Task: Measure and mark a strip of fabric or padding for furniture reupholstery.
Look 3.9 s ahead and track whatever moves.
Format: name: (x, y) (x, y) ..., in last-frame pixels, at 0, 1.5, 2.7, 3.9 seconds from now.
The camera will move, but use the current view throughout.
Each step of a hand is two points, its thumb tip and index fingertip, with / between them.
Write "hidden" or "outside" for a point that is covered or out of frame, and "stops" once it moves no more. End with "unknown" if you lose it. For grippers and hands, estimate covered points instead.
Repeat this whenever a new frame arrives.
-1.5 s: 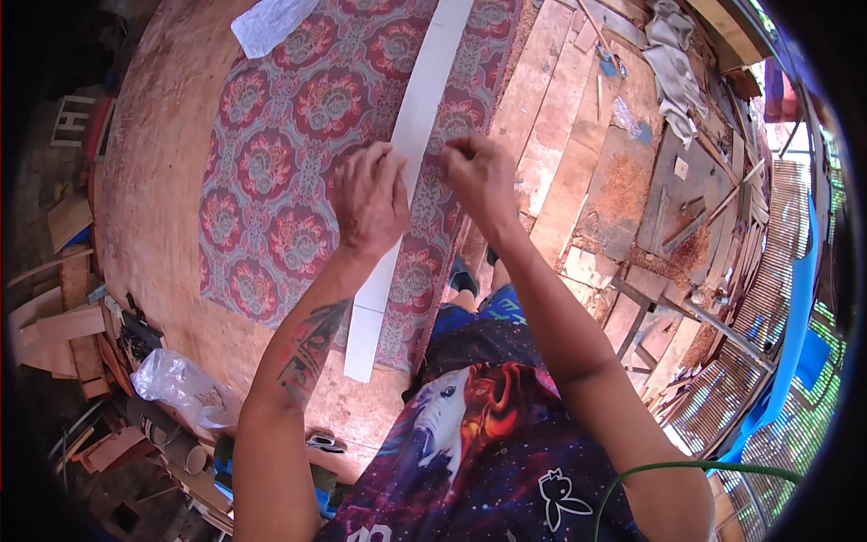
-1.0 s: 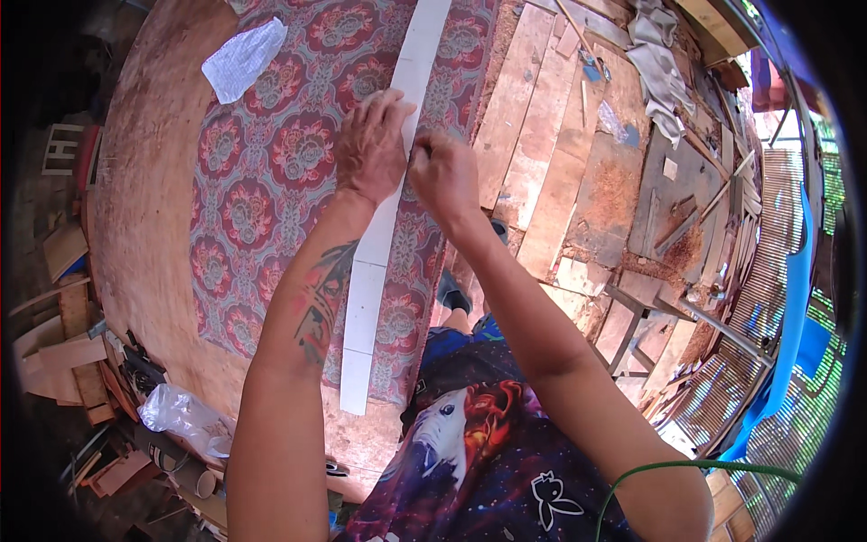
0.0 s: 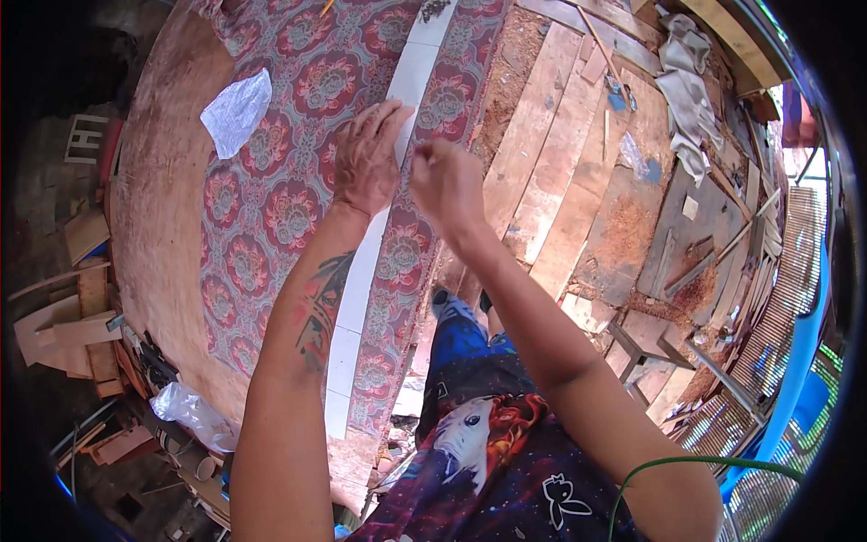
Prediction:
small pink tailor's chalk: hidden (454, 41) outside hidden
left hand: (390, 139)/(410, 106) (443, 21)/(447, 4) (446, 27)/(451, 1) outside
right hand: (421, 155)/(417, 159) (461, 39)/(458, 39) outside outside

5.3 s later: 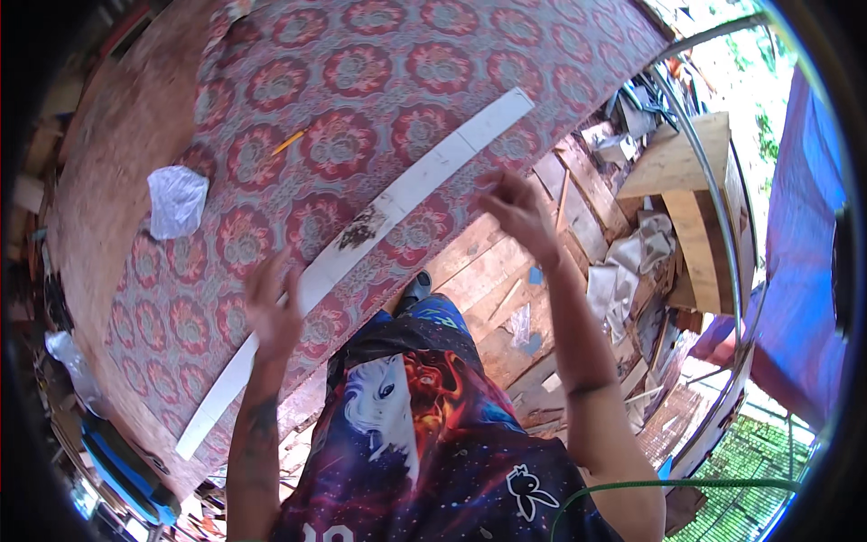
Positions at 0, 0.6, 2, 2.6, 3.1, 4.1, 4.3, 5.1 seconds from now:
long white strip straightedge: (306, 289) (307, 291) (283, 268) (288, 273) (303, 254) (324, 237) (328, 241) (314, 255)
left hand: (292, 276)/(285, 256) (224, 418)/(200, 393) (193, 398)/(176, 375) (202, 396)/(182, 375) (184, 436)/(161, 407) (189, 425)/(166, 407) (192, 428)/(171, 412) (191, 427)/(174, 413)
right hand: (479, 196)/(480, 184) (511, 132)/(487, 102) (489, 109)/(471, 84) (494, 115)/(475, 89) (516, 97)/(489, 73) unknown

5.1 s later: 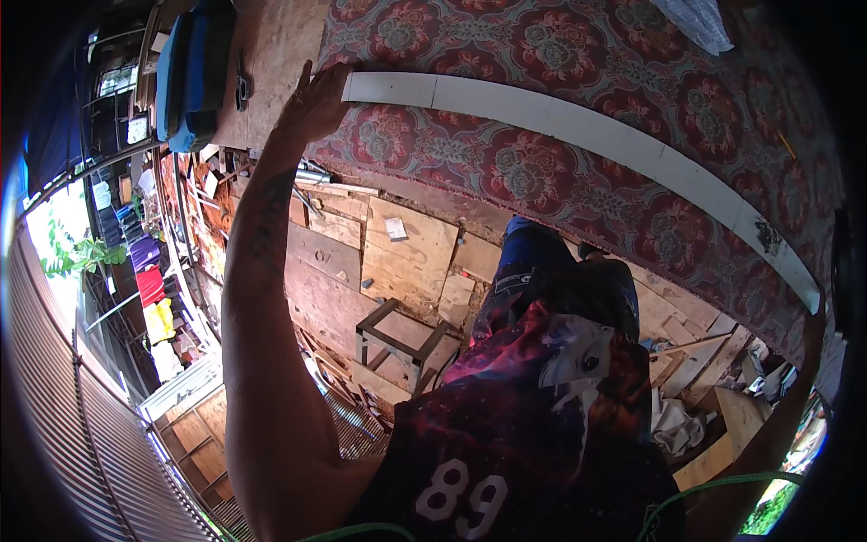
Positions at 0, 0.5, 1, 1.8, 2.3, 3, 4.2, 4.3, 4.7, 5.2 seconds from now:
long white strip straightedge: (672, 171) (670, 167) (648, 157) (648, 156) (646, 154) (639, 150) (665, 165) stops
left hand: (346, 98)/(350, 67) (345, 99)/(351, 66) (321, 95)/(328, 64) (311, 90)/(323, 63) (310, 89)/(323, 64) unknown

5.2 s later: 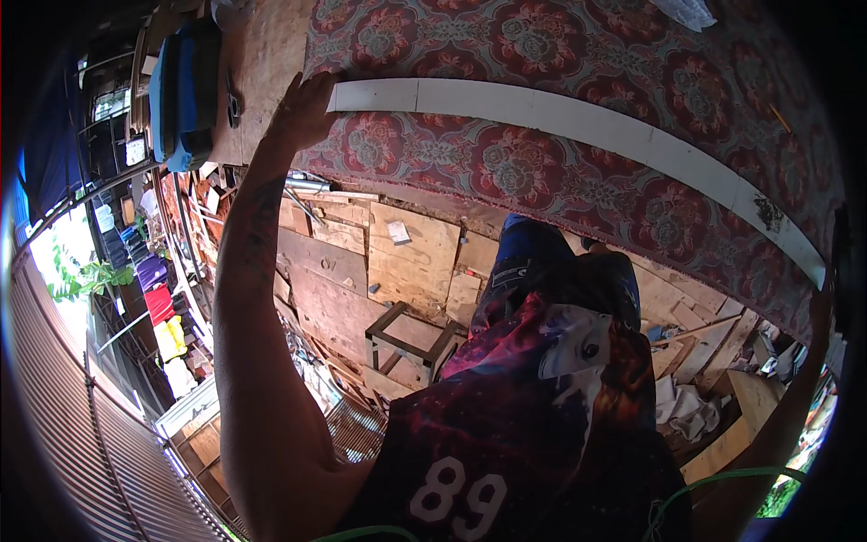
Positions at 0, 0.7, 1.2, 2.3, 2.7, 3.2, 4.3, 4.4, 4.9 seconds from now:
long white strip straightedge: (658, 149) (637, 127) stops
small pink tailor's chalk: hidden (667, 299) (509, 329) (338, 133) (334, 116) (330, 114) (370, 119) (378, 114) (410, 126)
left hand: (334, 110)/(338, 75) (355, 73)/(365, 44) (368, 59)/(379, 34) (390, 76)/(409, 61) (392, 76)/(409, 61) unknown
right hand: (823, 283)/(829, 258) (675, 327)/(688, 282) (509, 342)/(528, 305) (339, 137)/(348, 130) (334, 119)/(341, 117) (330, 116)/(339, 115) (367, 125)/(373, 118) (379, 120)/(385, 115) (405, 126)/(411, 122)

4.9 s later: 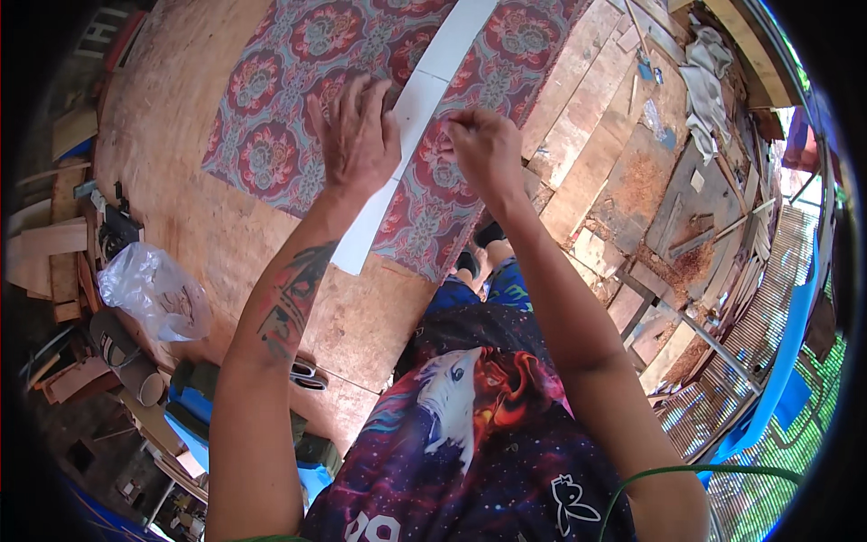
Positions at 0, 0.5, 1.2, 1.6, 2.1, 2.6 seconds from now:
small pink tailor's chalk: (448, 126) hidden hidden (473, 48) (491, 22) hidden
left hand: (392, 100)/(386, 76) (447, 44)/(462, 26) stops
right hand: (448, 127)/(443, 129) (436, 139)/(430, 144) (463, 81)/(459, 81) (480, 50)/(471, 50) (502, 26)/(493, 27) (501, 28)/(492, 33)

